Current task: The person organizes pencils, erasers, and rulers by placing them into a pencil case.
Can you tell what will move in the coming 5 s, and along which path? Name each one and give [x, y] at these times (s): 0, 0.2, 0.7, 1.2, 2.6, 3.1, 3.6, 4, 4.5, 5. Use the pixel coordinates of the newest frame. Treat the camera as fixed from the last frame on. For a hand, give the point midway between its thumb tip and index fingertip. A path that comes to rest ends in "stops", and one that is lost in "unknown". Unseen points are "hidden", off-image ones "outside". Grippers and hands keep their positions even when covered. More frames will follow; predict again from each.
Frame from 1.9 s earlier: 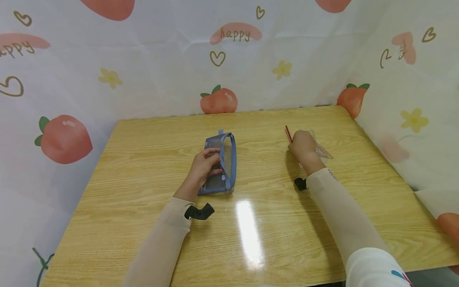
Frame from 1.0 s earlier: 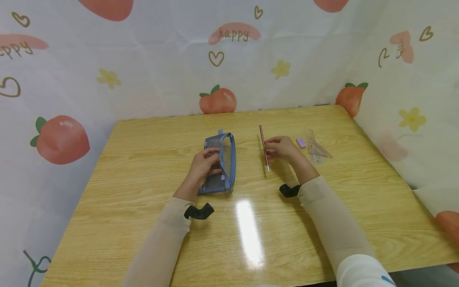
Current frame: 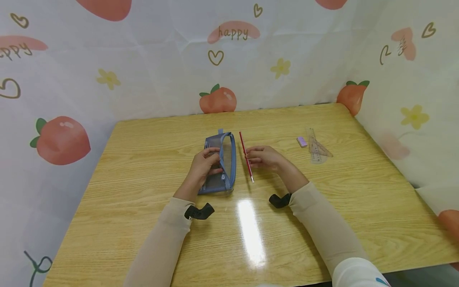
red pencil: [247, 157] [245, 159] [240, 161] [233, 160] hidden hidden hidden hidden hidden hidden
right hand: [245, 154] [243, 156] [237, 159] [230, 157] [247, 145] [300, 124] [300, 138] stops

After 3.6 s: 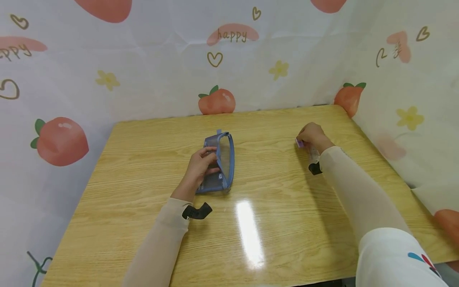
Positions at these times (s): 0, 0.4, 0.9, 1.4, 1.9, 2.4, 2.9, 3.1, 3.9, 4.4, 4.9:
purple eraser: [300, 143] [299, 143] [299, 143] [297, 143] [291, 143] [283, 146] [270, 147] [265, 147] [244, 149] [235, 150] [231, 155]
right hand: [298, 139] [297, 139] [295, 140] [296, 140] [291, 139] [283, 142] [270, 144] [264, 145] [243, 146] [235, 147] [230, 152]

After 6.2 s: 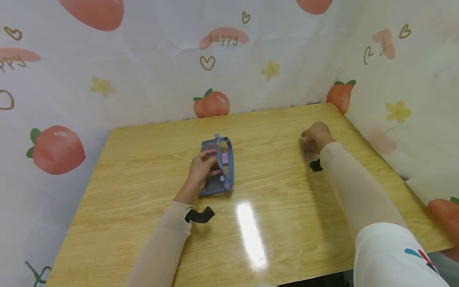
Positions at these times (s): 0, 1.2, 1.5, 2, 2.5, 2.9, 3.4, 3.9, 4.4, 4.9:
clear straight ruler: [306, 143] [306, 145] [302, 145] [295, 147] [283, 150] [275, 155] [266, 158] [255, 162] [243, 167] [237, 170]
right hand: [304, 136] [306, 138] [302, 138] [294, 136] [281, 139] [273, 143] [264, 147] [253, 151] [241, 156] [234, 157]

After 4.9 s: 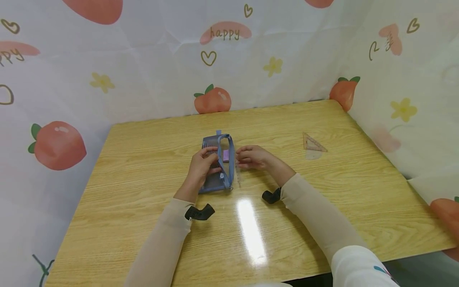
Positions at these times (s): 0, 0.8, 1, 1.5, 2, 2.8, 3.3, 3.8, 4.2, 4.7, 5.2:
clear straight ruler: [237, 167] [229, 162] [227, 163] [227, 164] hidden hidden hidden hidden hidden hidden hidden
translucent brown triangle ruler: [313, 143] [313, 143] [313, 143] [313, 143] [313, 143] [313, 143] [313, 143] [310, 141] [311, 142] [310, 143] [301, 146]
right hand: [235, 155] [230, 154] [228, 154] [229, 154] [226, 160] [292, 136] [313, 145] [313, 146] [316, 144] [314, 141] [305, 142]

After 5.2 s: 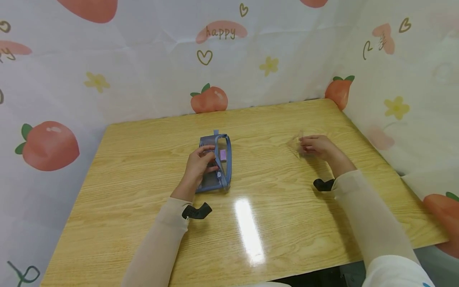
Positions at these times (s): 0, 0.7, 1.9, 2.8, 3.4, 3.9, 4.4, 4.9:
translucent brown triangle ruler: [296, 144] [278, 147] [237, 160] [226, 162] hidden hidden hidden hidden
right hand: [301, 140] [280, 146] [238, 157] [226, 161] [221, 163] [244, 155] unknown

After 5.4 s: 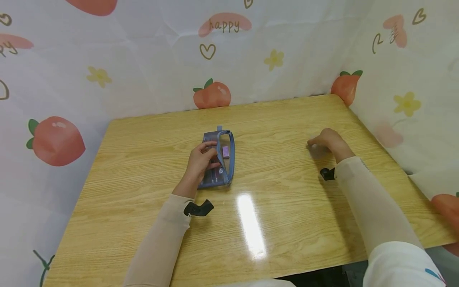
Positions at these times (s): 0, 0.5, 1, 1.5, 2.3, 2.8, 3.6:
clear protractor: [314, 146] [315, 145] [318, 149] [320, 149] [317, 148] [308, 143] [283, 145]
right hand: [314, 143] [314, 144] [319, 150] [320, 152] [320, 145] [314, 139] [290, 137]

